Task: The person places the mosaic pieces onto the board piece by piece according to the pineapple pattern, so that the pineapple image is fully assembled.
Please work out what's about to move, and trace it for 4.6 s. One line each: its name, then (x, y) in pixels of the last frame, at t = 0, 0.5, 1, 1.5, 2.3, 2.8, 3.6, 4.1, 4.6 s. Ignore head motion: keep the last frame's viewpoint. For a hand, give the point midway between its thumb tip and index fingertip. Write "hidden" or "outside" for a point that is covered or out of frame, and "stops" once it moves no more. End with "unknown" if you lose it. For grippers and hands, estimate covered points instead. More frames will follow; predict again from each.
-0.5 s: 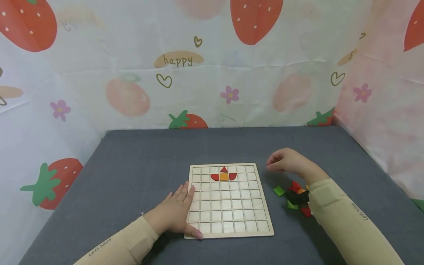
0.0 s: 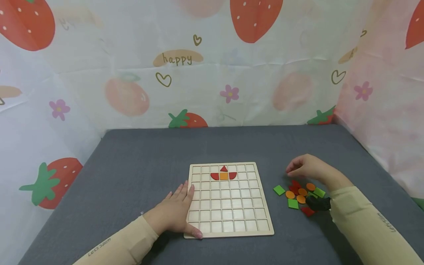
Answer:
red quarter-circle mosaic piece: (295, 185) (295, 185) (295, 185) (293, 183) (287, 182) (286, 180) (278, 173) (256, 169) (235, 174)
right hand: (279, 171) (289, 178) (291, 180) (288, 182) (283, 181) (279, 179) (269, 169) (249, 167) (230, 171)

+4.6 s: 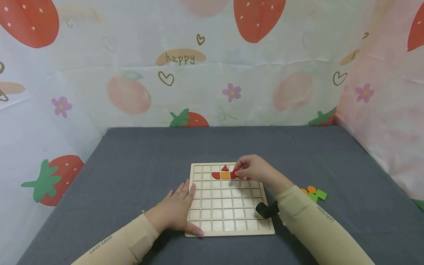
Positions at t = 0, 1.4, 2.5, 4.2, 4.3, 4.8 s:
red quarter-circle mosaic piece: (236, 173) (217, 184) stops
right hand: (231, 171) (216, 178) (223, 173) (280, 187) (280, 188) (285, 191)

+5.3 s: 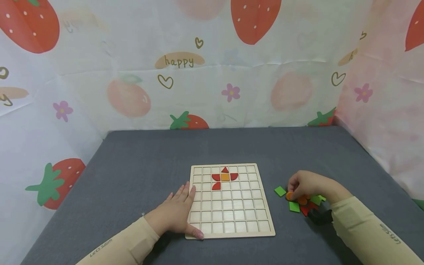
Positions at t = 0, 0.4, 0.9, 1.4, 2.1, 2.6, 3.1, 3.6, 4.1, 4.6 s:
orange round mosaic piece: (290, 197) (282, 186) (258, 178) (234, 179) (226, 185) stops
right hand: (283, 193) (276, 183) (255, 175) (233, 176) (223, 180) (223, 180) (222, 180) (221, 181) (225, 180) (247, 172)

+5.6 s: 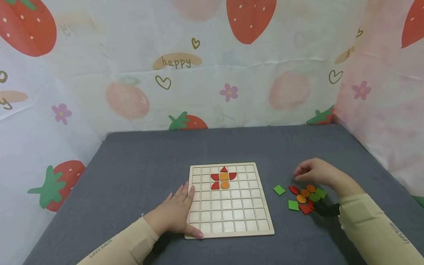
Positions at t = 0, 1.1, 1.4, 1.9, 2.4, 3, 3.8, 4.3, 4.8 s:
red quarter-circle mosaic piece: (294, 190) (292, 189) (289, 182) (274, 176) (257, 173) (242, 177) (235, 183) stops
right hand: (285, 176) (285, 185) (283, 180) (269, 175) (253, 173) (238, 177) (231, 178) stops

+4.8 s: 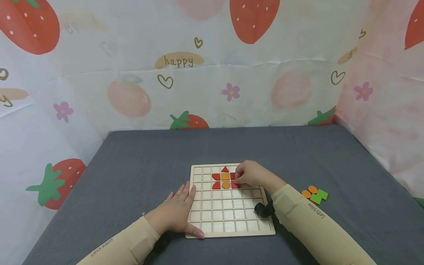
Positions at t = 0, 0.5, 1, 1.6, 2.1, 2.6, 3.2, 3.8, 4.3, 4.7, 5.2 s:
orange round mosaic piece: (306, 194) (306, 194) (306, 194) (306, 194) (306, 194) (306, 194) (306, 192) (278, 178) (246, 179) (230, 183) (219, 191)
right hand: (232, 180) (232, 179) (246, 172) (275, 176) (289, 184) (296, 191) (295, 190) (271, 176) (243, 175) (229, 180) (218, 185)

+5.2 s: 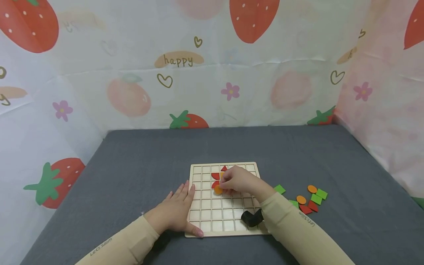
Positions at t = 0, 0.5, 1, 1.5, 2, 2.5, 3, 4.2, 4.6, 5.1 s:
green square mosaic piece: (280, 189) (280, 189) (280, 189) (280, 189) (280, 189) (280, 189) (279, 190) (261, 182) (242, 182) (227, 188)
right hand: (217, 184) (216, 186) (215, 186) (230, 177) (249, 174) (266, 178) (271, 184) (256, 177) (238, 177) (225, 181)

